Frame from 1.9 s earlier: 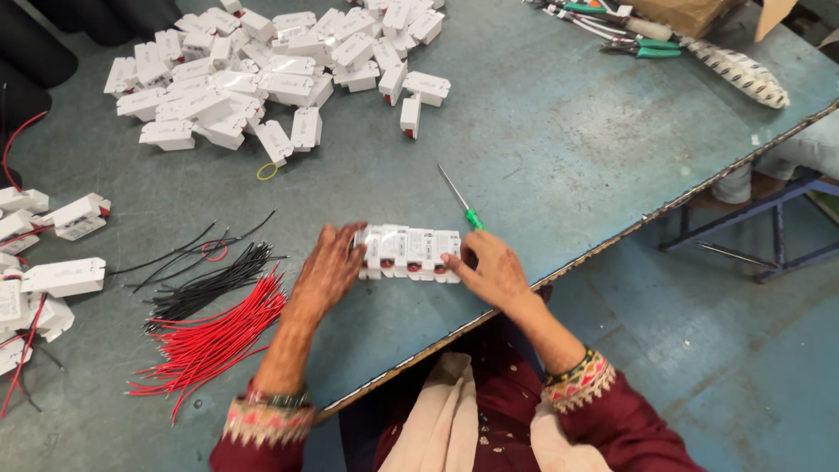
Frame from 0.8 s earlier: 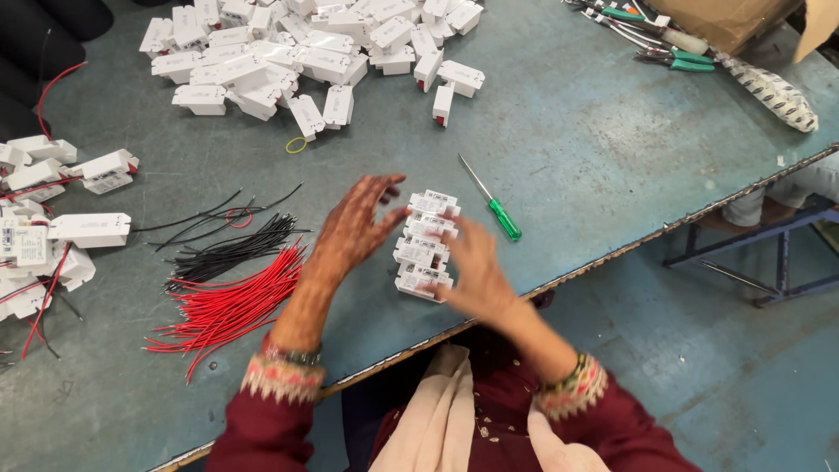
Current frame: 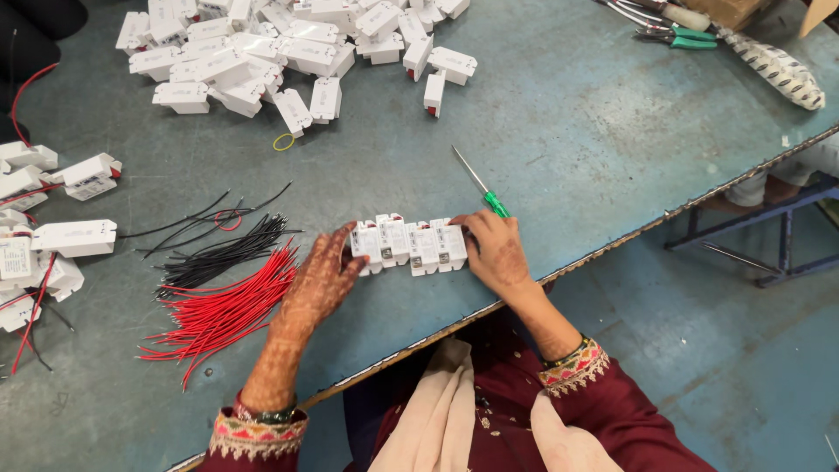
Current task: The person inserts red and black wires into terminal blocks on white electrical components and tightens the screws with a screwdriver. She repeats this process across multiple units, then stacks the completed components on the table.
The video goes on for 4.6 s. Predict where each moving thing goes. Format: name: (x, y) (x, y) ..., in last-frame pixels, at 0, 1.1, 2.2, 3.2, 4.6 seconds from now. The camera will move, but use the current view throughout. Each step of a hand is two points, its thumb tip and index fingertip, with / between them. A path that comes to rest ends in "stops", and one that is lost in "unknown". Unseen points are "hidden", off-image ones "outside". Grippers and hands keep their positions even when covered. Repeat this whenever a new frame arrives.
green-handled screwdriver: (484, 189) (484, 189) (493, 194) (542, 185) (403, 175)
white electrical component: (366, 246) (382, 242) (384, 224) stops
white electrical component: (392, 240) (404, 237) (409, 218) stops
white electrical component: (422, 248) (427, 236) (431, 217) stops
white electrical component: (448, 244) (445, 235) (453, 214) stops
small bunch of red wires: hidden hidden (249, 291) (280, 221) (314, 250)
left hand: (364, 262)/(352, 224) (406, 263)/(398, 216) (279, 300)/(267, 269) (303, 212)/(302, 205) (351, 239)/(343, 230)
right hand: (466, 238)/(456, 221) (417, 266)/(418, 213) (511, 220)/(520, 205) (576, 178)/(574, 176) (446, 108)/(432, 170)

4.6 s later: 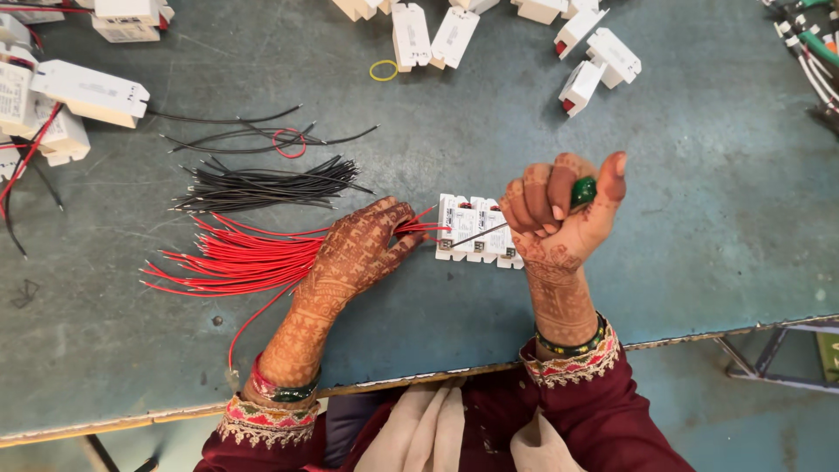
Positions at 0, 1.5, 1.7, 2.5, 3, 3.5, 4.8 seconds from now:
green-handled screwdriver: (531, 212) (497, 243) (496, 244) (544, 222) (540, 234) (541, 237) (528, 253)
white electrical component: (454, 227) (454, 227) (454, 227) (449, 207) stops
small bunch of red wires: (367, 233) (382, 247) (382, 248) (401, 257) (402, 256) (402, 257) (409, 256)
left hand: (416, 238)/(407, 221) (431, 254)/(420, 228) (431, 257)/(421, 232) (442, 263)/(442, 251) (434, 265)/(439, 235) (436, 266)/(438, 236) (449, 267)/(444, 235)
right hand: (629, 158)/(565, 218) (542, 220)/(524, 257) (533, 225)/(517, 260) (598, 179)/(567, 228) (596, 184)/(572, 232) (604, 192)/(577, 239) (565, 231)/(555, 264)

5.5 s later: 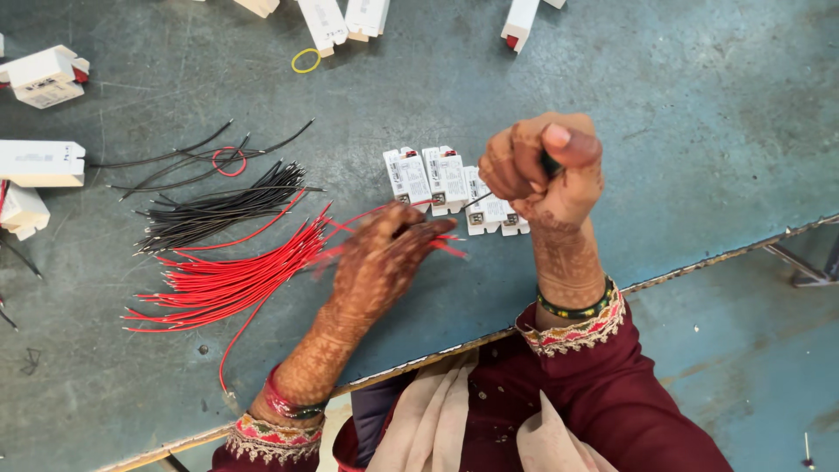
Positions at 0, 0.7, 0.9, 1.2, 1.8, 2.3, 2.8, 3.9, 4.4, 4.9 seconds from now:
green-handled screwdriver: (511, 184) (548, 214) (552, 224) (546, 222) (532, 218) (521, 225) (519, 222) (577, 233) (579, 242) (583, 243)
small bunch of red wires: (387, 243) (399, 236) (399, 233) (398, 240) (392, 235) (395, 238) (399, 236) (395, 232) (415, 248) (415, 244)
left hand: (428, 243)/(441, 220) (452, 234)/(444, 209) (452, 232)/(446, 212) (451, 230)/(443, 206) (447, 233)/(439, 201) (449, 235)/(442, 203) (454, 242)/(448, 208) (440, 221)/(444, 206) (468, 253)/(478, 227) (474, 241)/(469, 218)
right hand: (562, 129)/(551, 185) (607, 160)/(578, 207) (620, 168)/(583, 214) (629, 168)/(587, 215) (601, 166)/(570, 215) (561, 185)/(558, 222) (552, 185)/(550, 222) (640, 208)/(602, 246) (676, 227)/(619, 252) (677, 216)/(624, 247)

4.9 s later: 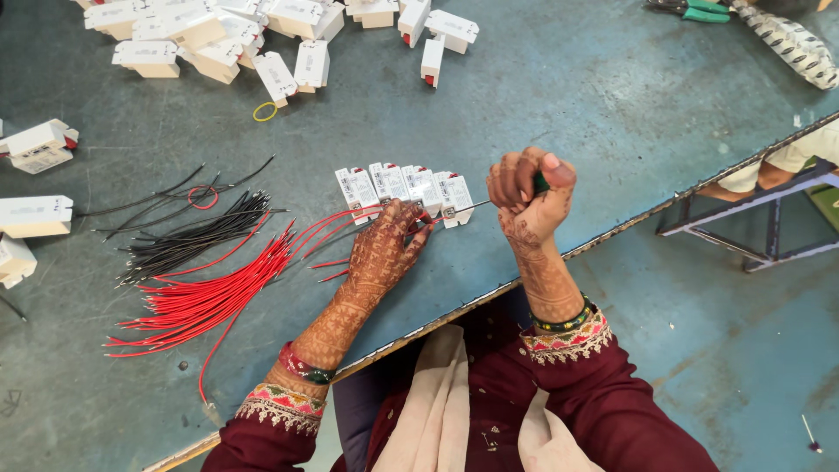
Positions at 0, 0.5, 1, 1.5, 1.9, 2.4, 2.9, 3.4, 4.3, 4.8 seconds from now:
green-handled screwdriver: (499, 198) (495, 195) (479, 191) (477, 184) (485, 181) (503, 180) (498, 182) (492, 183) (494, 187) (499, 186)
small bunch of red wires: (376, 243) (377, 242) (378, 238) (388, 231) (391, 226) (365, 223) (342, 216) (364, 217) (360, 218) (356, 218)
left hand: (427, 232)/(420, 214) (426, 228)/(421, 214) (432, 223)/(425, 210) (439, 224)/(432, 209) (443, 218)/(431, 205) (404, 203)/(400, 198) (356, 177)/(349, 178) (411, 200)/(401, 197) (413, 202)/(403, 201) (405, 198)/(398, 194)
right hand: (557, 158)/(533, 197) (548, 153)/(527, 193) (510, 148)/(507, 190) (498, 143)/(501, 183) (513, 139)/(509, 180) (555, 132)/(536, 174) (549, 134)/(529, 176) (537, 138)/(521, 178) (545, 143)/(526, 182) (551, 147)/(531, 186)

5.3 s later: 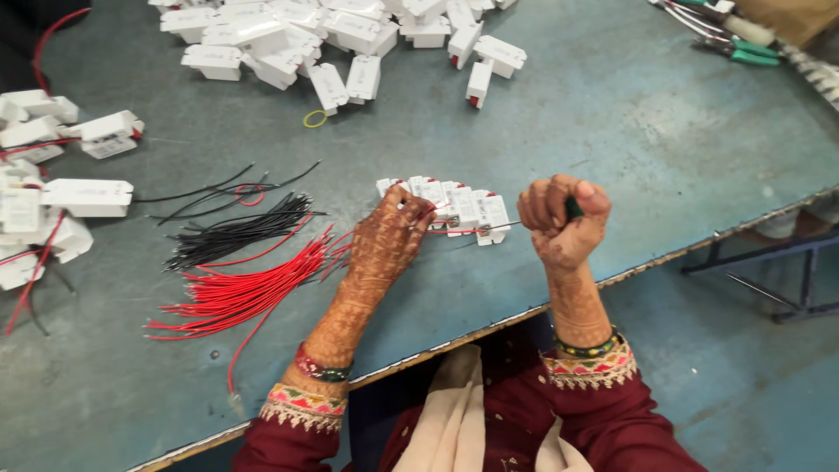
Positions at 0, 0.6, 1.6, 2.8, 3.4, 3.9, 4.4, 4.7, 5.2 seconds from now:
green-handled screwdriver: (532, 219) (598, 203) (557, 236) (552, 237) (551, 236) (457, 146) (450, 155) (449, 156) (431, 171)
small bunch of black wires: hidden hidden hidden (243, 209) (313, 215) (309, 215) (317, 215) stops
left hand: (432, 217)/(425, 210) (240, 144)/(271, 144) (268, 312)/(253, 262) (271, 198)/(260, 190) (378, 203)/(378, 193) (369, 205)/(360, 201) stops
right hand: (590, 185)/(563, 222) (694, 160)/(648, 205) (607, 180)/(601, 214) (599, 179)/(591, 213) (595, 177)/(591, 211) (514, 59)/(493, 118) (515, 78)/(488, 141) (515, 81)/(485, 145) (491, 104)/(474, 167)

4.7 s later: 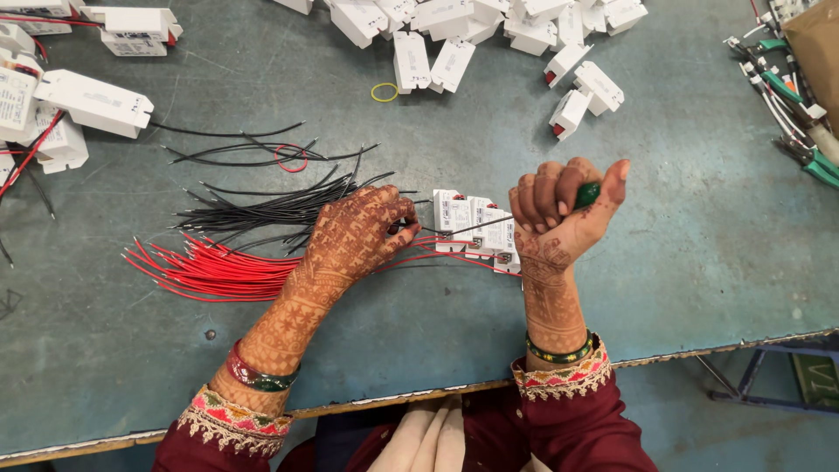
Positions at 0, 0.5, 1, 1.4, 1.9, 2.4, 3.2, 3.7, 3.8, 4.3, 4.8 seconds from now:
green-handled screwdriver: (524, 212) (503, 227) (501, 224) (531, 219) (531, 226) (525, 226) (535, 210) (538, 223) (540, 224) (534, 229) (524, 237)
small bunch of black wires: (351, 220) (353, 223) (355, 225) (340, 225) (304, 190) (384, 247) (395, 239) (382, 244) stops
left hand: (414, 230)/(404, 219) (416, 230)/(408, 219) (420, 238)/(412, 227) (402, 238)/(396, 226) (326, 159)/(323, 156) (444, 261)/(448, 249) (445, 245)/(462, 230) (448, 257)/(446, 247) (448, 255)/(448, 241) (449, 263)/(447, 249) (454, 264)/(450, 247)
right hand: (632, 166)/(568, 216) (605, 188)/(550, 238) (572, 191)/(537, 237) (629, 172)/(578, 227) (597, 171)/(556, 221) (580, 168)/(543, 221) (611, 160)/(567, 214) (613, 166)/(575, 217) (617, 168)/(577, 220) (606, 167)/(570, 221) (576, 188)/(545, 235)

